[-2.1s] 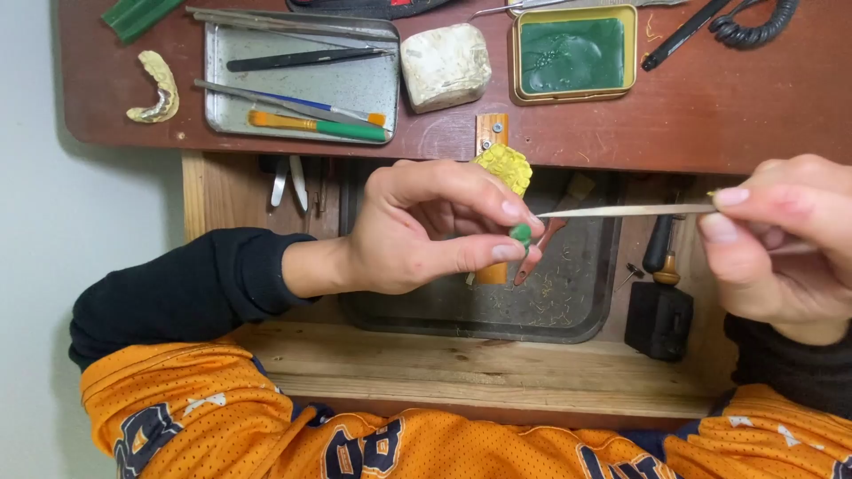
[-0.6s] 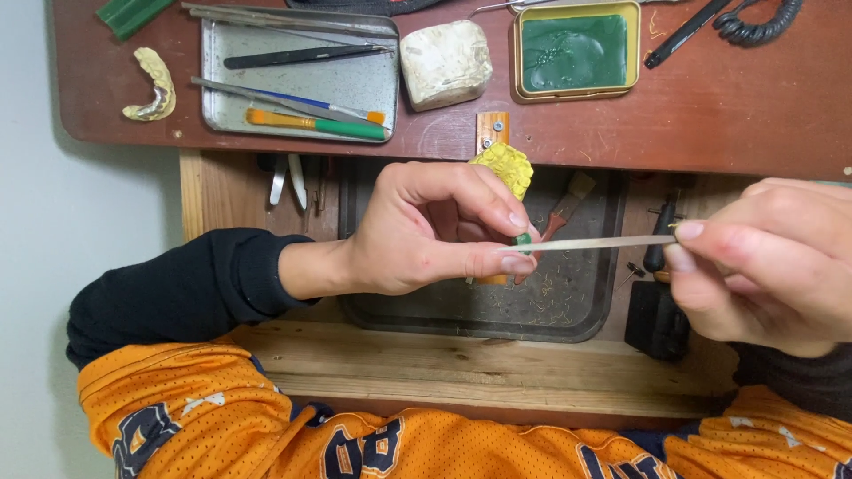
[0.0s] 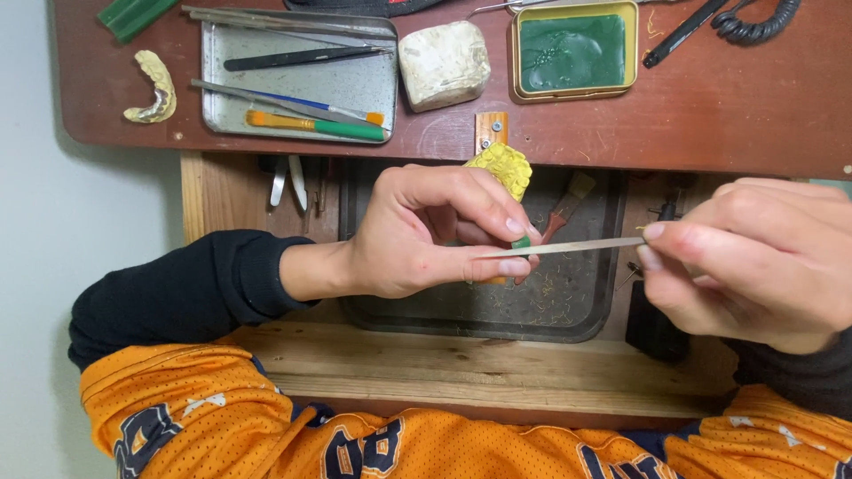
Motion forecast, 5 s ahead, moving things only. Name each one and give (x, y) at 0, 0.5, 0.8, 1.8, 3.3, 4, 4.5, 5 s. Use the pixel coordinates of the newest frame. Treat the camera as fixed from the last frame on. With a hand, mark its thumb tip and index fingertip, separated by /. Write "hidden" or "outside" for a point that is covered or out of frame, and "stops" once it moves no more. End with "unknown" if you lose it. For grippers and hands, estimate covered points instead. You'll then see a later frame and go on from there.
pointed metal needle file: (567, 246) (561, 243) (565, 241) (551, 240) (578, 243) (606, 240) (610, 230) (583, 244)
right hand: (639, 243)/(657, 228) (636, 241)/(652, 223) (639, 238)/(658, 224) (628, 245)/(647, 230) (649, 238)/(664, 222) (684, 226)/(694, 211) (688, 217)/(696, 204) (655, 228)/(668, 215)

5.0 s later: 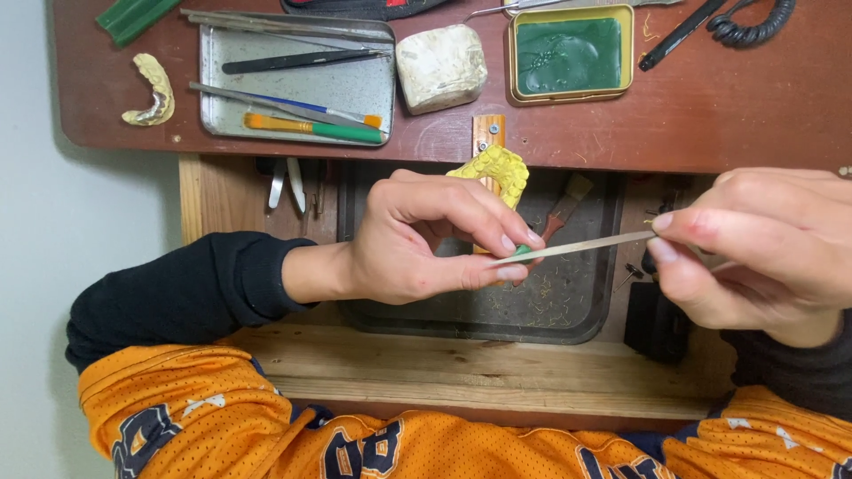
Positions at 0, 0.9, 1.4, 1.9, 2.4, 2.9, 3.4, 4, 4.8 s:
pointed metal needle file: (580, 246) (553, 256) (555, 259) (601, 236) (572, 261) (560, 260) (550, 239) (618, 239) (571, 244)
left hand: (519, 278)/(508, 251) (527, 285)/(506, 263) (525, 281)/(504, 259) (519, 276)/(491, 262) (509, 279)/(496, 268) (514, 271)/(458, 266) (515, 274)/(452, 243) (510, 284)/(516, 240) (515, 287)/(508, 246)
right hand: (652, 230)/(665, 217) (627, 250)/(646, 234) (627, 250)/(646, 235) (678, 225)/(688, 209) (640, 256)/(660, 238) (634, 257)/(650, 239) (630, 240)/(645, 224) (701, 235)/(715, 218) (648, 246)/(662, 227)

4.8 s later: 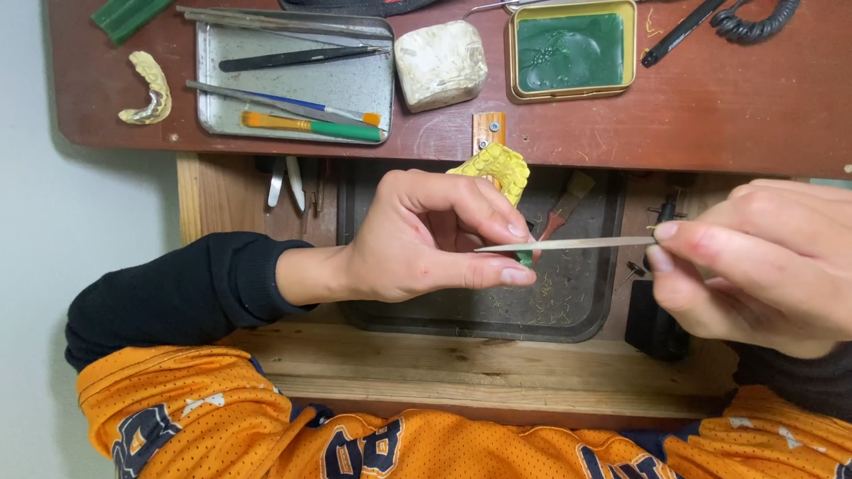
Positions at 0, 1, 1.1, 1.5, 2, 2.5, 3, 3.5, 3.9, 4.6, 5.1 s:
pointed metal needle file: (572, 243) (568, 249) (570, 247) (583, 250) (621, 245) (604, 255) (593, 255) (579, 252) (618, 228) (614, 248) (608, 253)
left hand: (515, 287)/(509, 246) (515, 289)/(521, 257) (514, 284)/(522, 253) (515, 292)/(523, 262) (517, 292)/(521, 262) (516, 290)/(526, 265) (515, 289)/(521, 264) (514, 290)/(521, 262) (515, 290)/(535, 242) (514, 285)/(510, 242) (513, 290)/(511, 249)
right hand: (650, 245)/(664, 227) (641, 239)/(657, 223) (643, 242)/(659, 223) (653, 239)/(667, 220) (703, 230)/(710, 209) (670, 248)/(680, 223) (663, 248)/(670, 222) (651, 245)/(660, 223) (697, 217)/(705, 202) (695, 250)/(706, 232) (684, 252)/(697, 238)

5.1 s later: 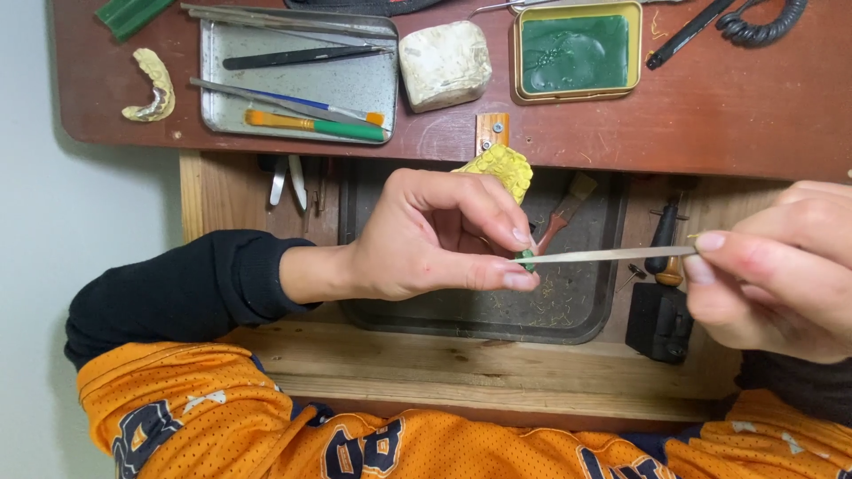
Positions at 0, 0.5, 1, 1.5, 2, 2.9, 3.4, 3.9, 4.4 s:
small green wax piece: (526, 259) (531, 266) (528, 261) (521, 266) (516, 272) (514, 272) (512, 275) (516, 283) (517, 284)
pointed metal needle file: (611, 254) (585, 257) (575, 260) (611, 234) (573, 252) (549, 259) (587, 247) (558, 266) (557, 262)
left hand: (516, 291)/(514, 250) (523, 292)/(522, 256) (525, 290)/(524, 252) (513, 301)/(494, 247) (519, 300)/(458, 237) (533, 310)/(513, 211) (528, 315)/(510, 213) (525, 322)/(502, 223) (525, 321)/(507, 231)
right hand: (688, 255)/(701, 241) (662, 257)/(677, 239) (649, 255)/(666, 240) (699, 240)/(714, 219) (651, 247)/(666, 231) (627, 255)/(646, 240) (671, 251)/(687, 225) (634, 260)/(655, 245) (634, 258)/(652, 240)

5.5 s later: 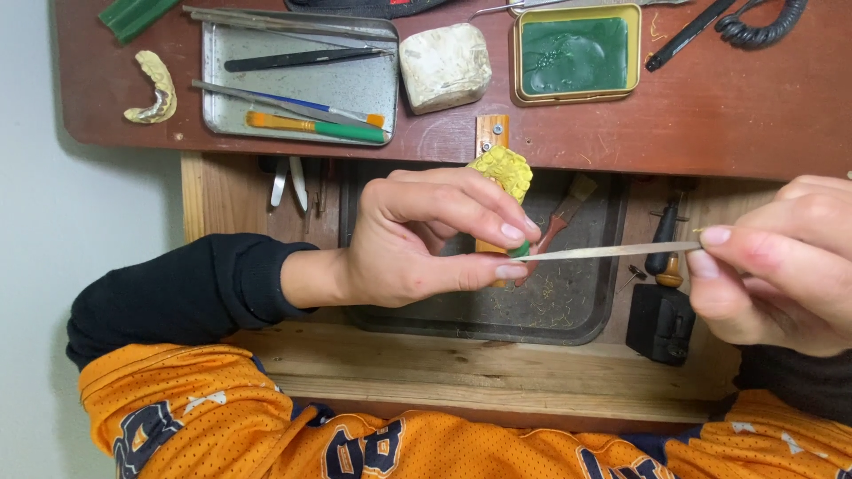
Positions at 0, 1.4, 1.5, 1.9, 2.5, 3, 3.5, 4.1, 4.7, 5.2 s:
small green wax piece: (519, 249) (519, 255) (522, 258) (524, 256) (518, 261) (519, 262) (523, 265) (520, 239) (525, 245) (528, 250)
pointed metal needle file: (614, 250) (571, 259) (575, 263) (566, 257) (604, 268) (569, 258) (563, 250) (618, 246) (594, 246) (589, 247)
left hand: (518, 278)/(513, 238) (519, 274)/(511, 251) (523, 276)/(511, 253) (524, 277)/(515, 253) (518, 274)/(518, 202) (522, 283)/(520, 200) (522, 280)/(525, 195) (515, 269)/(519, 227) (518, 274)/(520, 234) (520, 277)/(522, 238)
right hand: (695, 251)/(709, 234) (650, 262)/(663, 246) (654, 264)/(671, 248) (642, 259)/(659, 237) (686, 266)/(695, 241) (647, 255)/(665, 237) (644, 244)/(658, 229) (704, 255)/(723, 237) (675, 256)/(693, 236) (670, 250)/(684, 225)

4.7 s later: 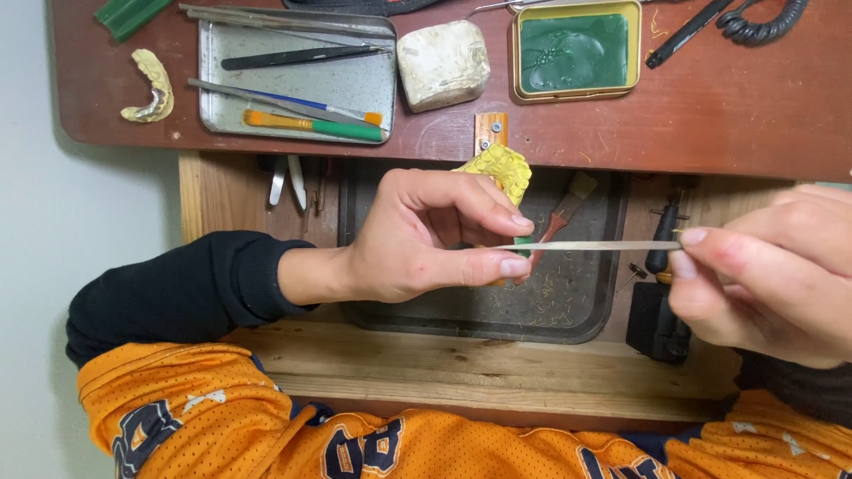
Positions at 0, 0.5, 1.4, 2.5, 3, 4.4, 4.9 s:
small green wax piece: (523, 245) (527, 249) (530, 257) (534, 268) (530, 267) (532, 256) (530, 259)
pointed metal needle file: (594, 245) (588, 246) (607, 245) (585, 254) (610, 249) (621, 248) (589, 245)
left hand: (517, 273)/(518, 233) (518, 277)/(520, 238) (515, 277)/(523, 243) (518, 285)/(528, 257) (516, 282)/(529, 253) (517, 281)/(527, 241) (521, 279)/(525, 251)
right hand: (675, 256)/(693, 235) (670, 249)/(684, 224) (690, 246)/(701, 218) (659, 246)/(675, 227) (685, 240)/(693, 224) (705, 248)/(714, 224) (664, 244)/(678, 223)

